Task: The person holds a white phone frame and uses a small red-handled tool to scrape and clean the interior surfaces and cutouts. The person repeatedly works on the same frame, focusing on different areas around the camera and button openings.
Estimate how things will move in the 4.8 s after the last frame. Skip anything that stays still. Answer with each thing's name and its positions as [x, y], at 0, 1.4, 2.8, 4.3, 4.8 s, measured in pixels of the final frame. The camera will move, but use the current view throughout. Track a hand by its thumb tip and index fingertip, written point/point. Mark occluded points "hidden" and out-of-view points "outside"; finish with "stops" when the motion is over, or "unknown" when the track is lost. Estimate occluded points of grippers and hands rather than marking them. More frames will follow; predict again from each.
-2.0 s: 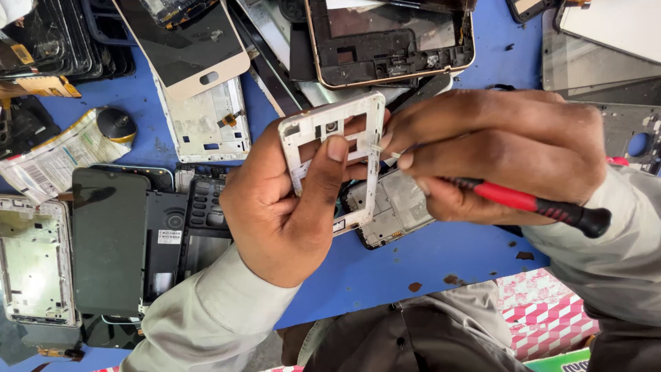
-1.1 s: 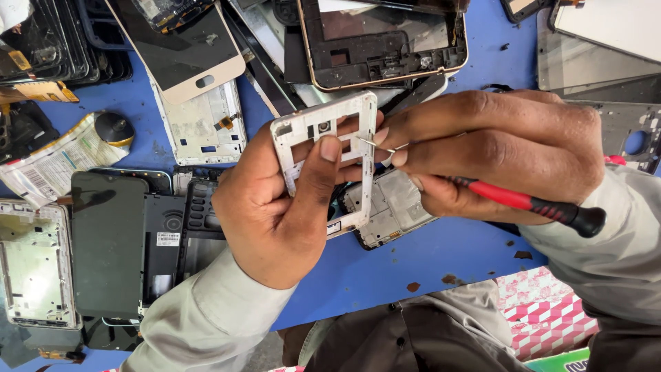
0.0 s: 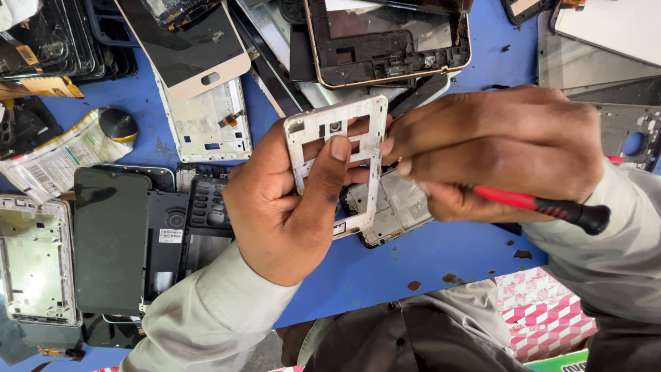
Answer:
red and black screwdriver: [494, 194] [486, 192] [484, 203] [474, 200] [471, 202]
right hand: [417, 159]/[418, 166] [417, 151]/[414, 156] [405, 173]/[408, 172] [414, 151]/[399, 156] [405, 165]/[397, 166]

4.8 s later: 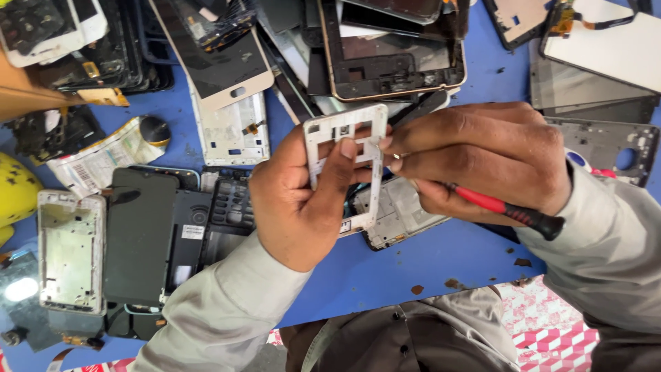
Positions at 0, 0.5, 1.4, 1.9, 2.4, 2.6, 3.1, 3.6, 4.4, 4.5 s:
red and black screwdriver: [469, 195] [467, 202] [472, 210] [470, 211] [475, 207] [475, 210] [476, 203] [472, 201] [464, 199] [464, 195]
left hand: [349, 146]/[358, 127] [347, 154]/[356, 135] [349, 153]/[356, 139] [351, 154]/[359, 143] [350, 150]/[359, 137] [349, 147]/[359, 135] [350, 149]/[357, 136] [349, 146]/[358, 133] [348, 144]/[358, 123] [347, 145]/[356, 121]
right hand: [410, 162]/[403, 162] [411, 177]/[403, 174] [414, 182]/[405, 180] [403, 181]/[392, 173] [413, 178]/[404, 170] [414, 180]/[404, 171] [416, 170]/[406, 166] [413, 167]/[401, 160] [410, 166]/[399, 165] [410, 154]/[404, 157]

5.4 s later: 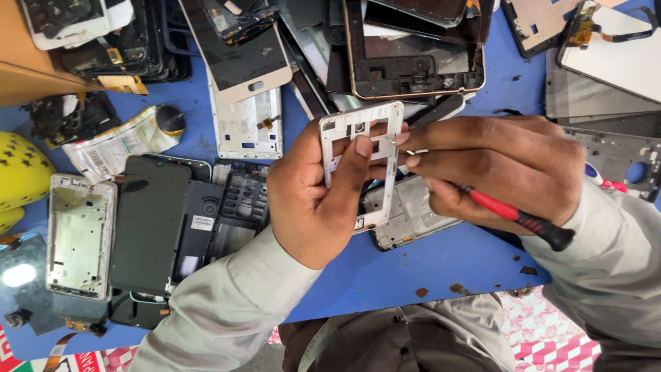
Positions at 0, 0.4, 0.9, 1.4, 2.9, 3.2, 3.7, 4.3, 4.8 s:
white phone frame: [359, 168] [595, 193] [485, 188] [363, 182] [361, 182] [362, 182] [364, 182] [363, 185] [368, 184]
red and black screwdriver: [483, 199] [485, 206] [487, 214] [488, 222] [490, 211] [486, 212] [491, 215] [490, 215] [495, 213]
left hand: [366, 142]/[373, 123] [552, 158]/[558, 145] [610, 170]/[619, 156] [370, 156]/[380, 137] [367, 159]/[376, 140] [367, 159]/[377, 137] [370, 156]/[380, 137] [368, 158]/[377, 139] [372, 156]/[382, 146]
right hand: [425, 161]/[424, 162] [537, 207]/[537, 198] [587, 205]/[585, 198] [426, 177]/[421, 181] [428, 172]/[424, 173] [429, 172]/[426, 170] [431, 180]/[431, 177] [426, 175]/[424, 174] [426, 189]/[430, 175]

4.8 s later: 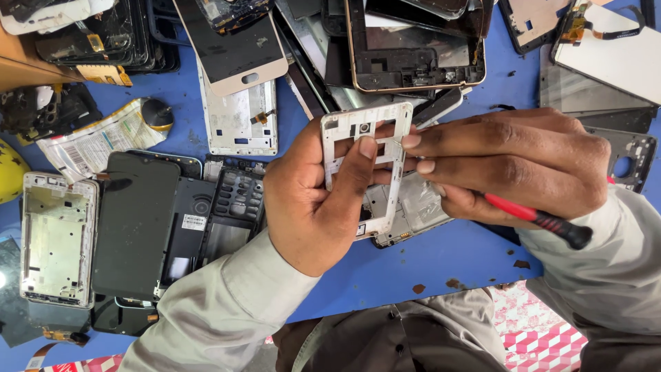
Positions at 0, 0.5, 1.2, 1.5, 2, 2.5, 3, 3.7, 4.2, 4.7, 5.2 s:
red and black screwdriver: [496, 200] [488, 207] [492, 208] [486, 212] [483, 214] [473, 212] [460, 204] [484, 205] [490, 203] [495, 200] [495, 196]
right hand: [424, 177]/[430, 162] [420, 172]/[424, 160] [424, 171]/[431, 160] [422, 174]/[427, 163] [415, 176]/[421, 169] [415, 167]/[417, 161] [406, 168]/[410, 152] [413, 178]/[420, 161] [423, 173]/[430, 165] [425, 174]/[427, 164] [424, 166]/[431, 161]

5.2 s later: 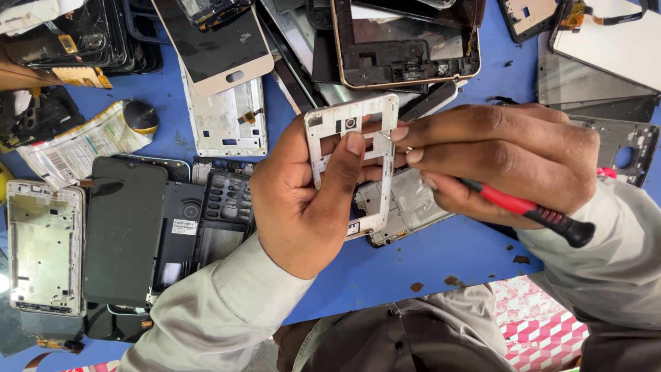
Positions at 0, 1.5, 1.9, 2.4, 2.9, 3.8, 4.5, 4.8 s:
white phone frame: [351, 168] [358, 170] [358, 170] [363, 171] stops
red and black screwdriver: [490, 193] [500, 189] [494, 196] [499, 195] [491, 201] [504, 196] [501, 192] [498, 188]
left hand: [355, 141]/[363, 124] [367, 144]/[375, 125] [367, 141]/[376, 125] [371, 144]/[379, 130] [368, 143]/[378, 127] [372, 150]/[382, 134] [371, 148]/[378, 128] [373, 146]/[379, 129]
right hand: [417, 163]/[424, 158] [419, 166]/[431, 159] [417, 168]/[422, 162] [424, 163]/[430, 157] [417, 173]/[418, 167] [417, 176]/[423, 168] [416, 179]/[423, 168] [422, 175]/[424, 162]

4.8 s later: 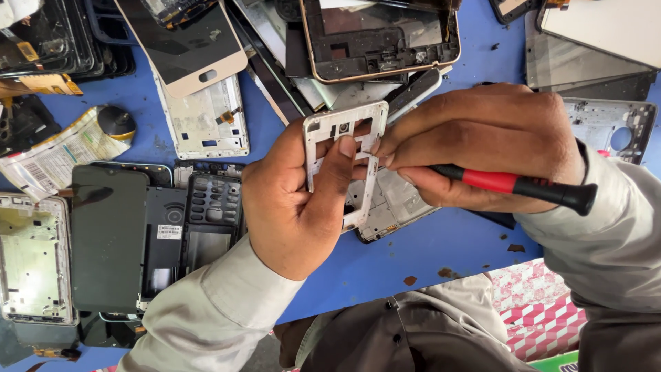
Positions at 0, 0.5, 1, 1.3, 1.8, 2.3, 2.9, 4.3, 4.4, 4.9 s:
white phone frame: [343, 169] [339, 162] [340, 165] [335, 158] [326, 153] [328, 154] stops
red and black screwdriver: [476, 179] [474, 189] [476, 188] [460, 199] [452, 208] [457, 210] [447, 206] [460, 197] [457, 198] [450, 192]
left hand: [348, 142]/[355, 124] [345, 136]/[352, 118] [344, 137]/[352, 117] [338, 129]/[349, 112] [329, 125]/[340, 109] [330, 132]/[338, 114] [334, 125]/[344, 111] [334, 125]/[342, 116] [331, 127]/[341, 116] [333, 132]/[338, 122]
right hand: [400, 169]/[400, 156] [397, 171]/[398, 155] [400, 171]/[397, 157] [386, 174]/[391, 153] [379, 171]/[380, 153] [387, 169]/[381, 155] [393, 173]/[381, 151] [396, 178]/[402, 152] [393, 183]/[399, 154] [392, 174]/[397, 148]

